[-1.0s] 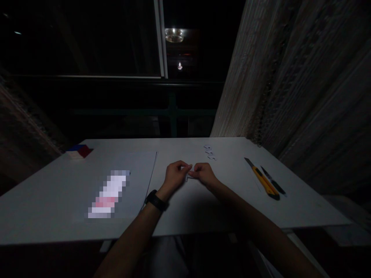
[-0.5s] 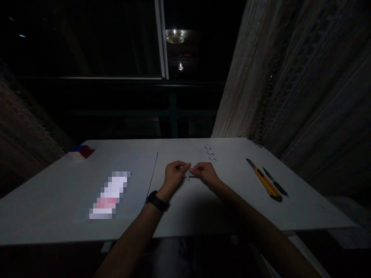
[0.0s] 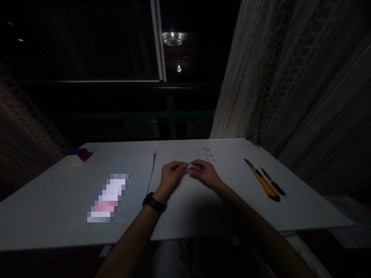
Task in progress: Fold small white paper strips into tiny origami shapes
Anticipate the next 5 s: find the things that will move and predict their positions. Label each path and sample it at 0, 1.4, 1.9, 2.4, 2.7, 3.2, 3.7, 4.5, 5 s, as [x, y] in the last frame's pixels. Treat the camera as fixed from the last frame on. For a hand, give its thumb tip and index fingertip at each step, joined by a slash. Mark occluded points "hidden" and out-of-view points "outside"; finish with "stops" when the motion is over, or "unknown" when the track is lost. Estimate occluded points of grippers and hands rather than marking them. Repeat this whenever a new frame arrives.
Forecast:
left hand: [187, 166]/[187, 166] [190, 171]/[188, 165] [190, 172]/[188, 168] [191, 173]/[188, 169] [191, 173]/[189, 170] [191, 173]/[189, 171] [190, 172]/[188, 169] [188, 174]/[188, 172] [190, 171]/[187, 168]
right hand: [190, 172]/[191, 166] [193, 171]/[191, 165] [193, 172]/[193, 168] [193, 174]/[192, 169] [193, 174]/[193, 170] [192, 174]/[192, 171] [191, 172]/[192, 168] [188, 178]/[189, 175] [192, 173]/[192, 168]

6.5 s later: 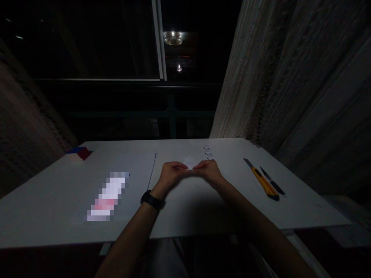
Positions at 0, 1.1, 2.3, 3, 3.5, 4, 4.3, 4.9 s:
left hand: [191, 172]/[187, 169] [191, 171]/[186, 169] [189, 165]/[184, 156] [191, 169]/[186, 159] [191, 169]/[185, 159] unknown
right hand: [192, 173]/[194, 170] [193, 170]/[196, 167] [192, 168]/[200, 161] [189, 175]/[192, 162] [188, 177]/[190, 159] [188, 177]/[191, 162] [186, 179]/[189, 163] [188, 175]/[191, 161]

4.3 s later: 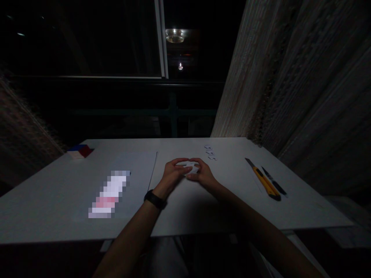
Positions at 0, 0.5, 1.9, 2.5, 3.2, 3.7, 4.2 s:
left hand: [192, 169]/[188, 160] [192, 167]/[189, 159] [189, 164]/[189, 170] [190, 168]/[186, 174] [191, 167]/[190, 163] [189, 169]/[185, 161] [190, 170]/[187, 162]
right hand: [187, 178]/[190, 162] [189, 174]/[192, 160] [192, 168]/[195, 163] [191, 173]/[195, 163] [191, 171]/[194, 160] [198, 174]/[195, 158] [197, 172]/[194, 163]

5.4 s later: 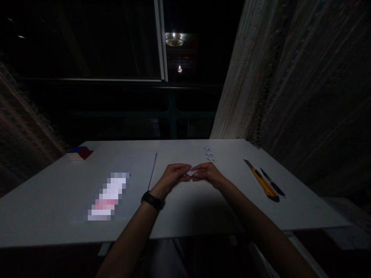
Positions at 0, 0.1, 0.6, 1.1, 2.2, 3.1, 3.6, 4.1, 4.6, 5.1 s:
small folded white paper: [190, 173] [190, 171] [192, 168] [192, 168] [190, 166] [189, 161] stops
left hand: [190, 170]/[190, 166] [191, 172]/[191, 165] [191, 171]/[191, 168] [192, 170]/[192, 169] [190, 166]/[190, 167] [190, 167]/[185, 154] [190, 167]/[187, 159] stops
right hand: [195, 176]/[191, 170] [195, 173]/[192, 169] [196, 171]/[193, 167] [196, 169]/[194, 167] [193, 167]/[193, 166] stops

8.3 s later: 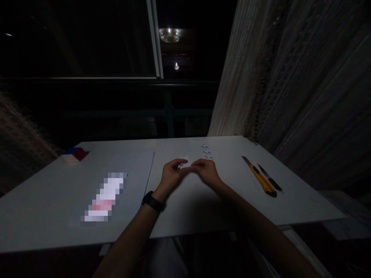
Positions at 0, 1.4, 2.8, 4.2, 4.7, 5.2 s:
left hand: [190, 168]/[187, 163] [188, 167]/[186, 162] [192, 172]/[184, 156] [189, 170]/[182, 163] [186, 167]/[181, 158] [185, 163]/[183, 158]
right hand: [190, 167]/[191, 167] [189, 169]/[191, 166] [191, 169]/[198, 165] [189, 168]/[197, 165] [190, 166]/[197, 165] [189, 168]/[190, 165]

